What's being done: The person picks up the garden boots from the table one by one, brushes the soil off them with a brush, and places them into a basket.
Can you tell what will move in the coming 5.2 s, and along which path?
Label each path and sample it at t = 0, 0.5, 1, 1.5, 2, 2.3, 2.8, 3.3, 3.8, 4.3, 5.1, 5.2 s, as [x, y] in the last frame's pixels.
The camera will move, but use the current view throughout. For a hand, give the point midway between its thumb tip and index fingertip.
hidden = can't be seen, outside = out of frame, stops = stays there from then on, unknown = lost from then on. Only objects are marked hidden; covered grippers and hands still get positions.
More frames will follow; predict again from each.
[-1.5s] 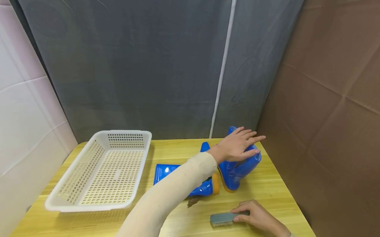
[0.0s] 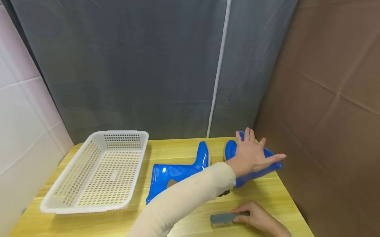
blue rubber boot: [247, 167] [237, 164] [232, 163] [231, 163] [230, 161] [228, 161] [228, 160] [227, 162] [226, 162] [225, 162] [221, 161] [221, 162]
left hand: [264, 146] [252, 138] [249, 141] [247, 147] [243, 132] [240, 128] [239, 131] [244, 148] [237, 141] [235, 142] [236, 153] [236, 155]

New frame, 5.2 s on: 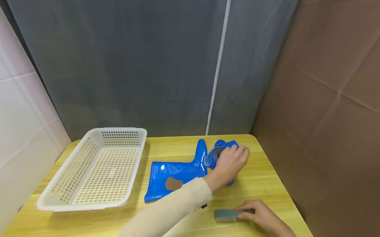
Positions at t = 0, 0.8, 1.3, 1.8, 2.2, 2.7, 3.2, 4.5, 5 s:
blue rubber boot: [220, 159] [220, 159] [220, 160] [218, 161] [219, 162] [223, 168] [229, 174] [230, 175] [229, 171]
gray-blue scrub brush: [232, 214] [263, 180] [248, 159] [243, 155] [243, 156] [241, 160] [245, 165] [248, 165] [249, 162]
brown mud patch: hidden hidden [217, 152] [216, 152] [217, 154] [216, 161] [220, 167] [223, 165] [220, 160]
left hand: [236, 152] [230, 171] [230, 178] [230, 168] [231, 170] [226, 185] [222, 196] [233, 192] [232, 179]
right hand: [228, 212] [259, 181] [245, 161] [239, 157] [239, 158] [237, 161] [241, 165] [245, 166] [246, 163]

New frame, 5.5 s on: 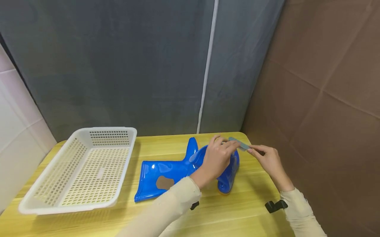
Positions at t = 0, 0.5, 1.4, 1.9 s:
blue rubber boot: [224, 167] [226, 163] [223, 157] [230, 153]
gray-blue scrub brush: [244, 146] [249, 143] [250, 142] [256, 139]
left hand: [228, 145] [228, 131] [235, 135] [240, 124]
right hand: [239, 148] [243, 143] [243, 142] [249, 139]

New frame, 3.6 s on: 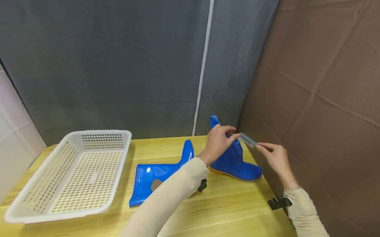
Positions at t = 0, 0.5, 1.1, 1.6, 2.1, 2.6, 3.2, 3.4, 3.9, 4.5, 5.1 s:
blue rubber boot: [231, 155] [230, 157] [230, 158] [229, 157] [228, 158] [224, 165] [218, 169] [219, 170] [219, 169] [222, 172] [222, 175]
gray-blue scrub brush: [252, 142] [250, 142] [248, 145] [247, 145] [246, 146] [242, 145] [230, 146] [230, 144] [230, 143] [234, 145] [231, 146]
brown mud patch: hidden hidden [226, 140] [224, 140] [222, 142] [217, 148] [209, 152] [211, 152] [212, 149] [215, 151] [214, 156]
left hand: [230, 132] [228, 137] [218, 141] [215, 143] [209, 144] [202, 150] [193, 155] [195, 155] [199, 149] [202, 152] [199, 158]
right hand: [248, 144] [246, 144] [244, 147] [243, 147] [241, 147] [238, 147] [225, 147] [225, 146] [226, 145] [231, 147] [226, 149]

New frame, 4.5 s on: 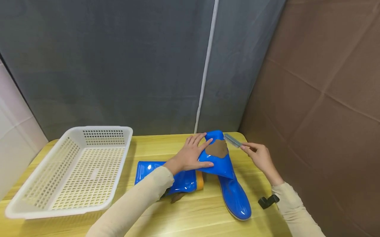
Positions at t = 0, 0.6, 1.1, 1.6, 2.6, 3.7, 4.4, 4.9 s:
gray-blue scrub brush: [237, 143] [233, 144] [237, 148] [236, 145] [235, 147] [226, 162] stops
brown mud patch: [217, 149] [216, 154] [218, 153] [218, 148] [217, 152] [209, 159] [210, 161] [205, 160]
left hand: [204, 150] [201, 155] [203, 153] [203, 143] [201, 151] [195, 157] [195, 157] [192, 156]
right hand: [233, 145] [229, 147] [232, 151] [232, 146] [230, 150] [223, 161] stops

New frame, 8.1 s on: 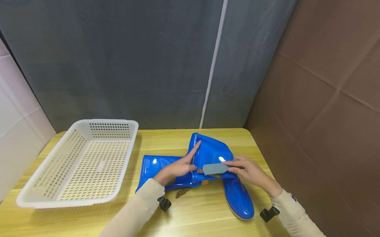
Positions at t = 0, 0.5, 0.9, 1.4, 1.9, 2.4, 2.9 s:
blue rubber boot: [226, 172] [226, 172] [226, 171] [225, 170] [224, 169] [219, 163] [226, 166]
gray-blue scrub brush: [221, 169] [220, 163] [217, 173] [215, 187] [218, 194] [221, 193] [224, 194]
brown mud patch: [210, 174] [211, 173] [202, 186] [203, 202] stops
left hand: [191, 154] [191, 152] [191, 150] [192, 149] [192, 143] [203, 124] [220, 132]
right hand: [217, 165] [216, 163] [213, 172] [212, 185] [215, 191] [217, 189] [220, 192]

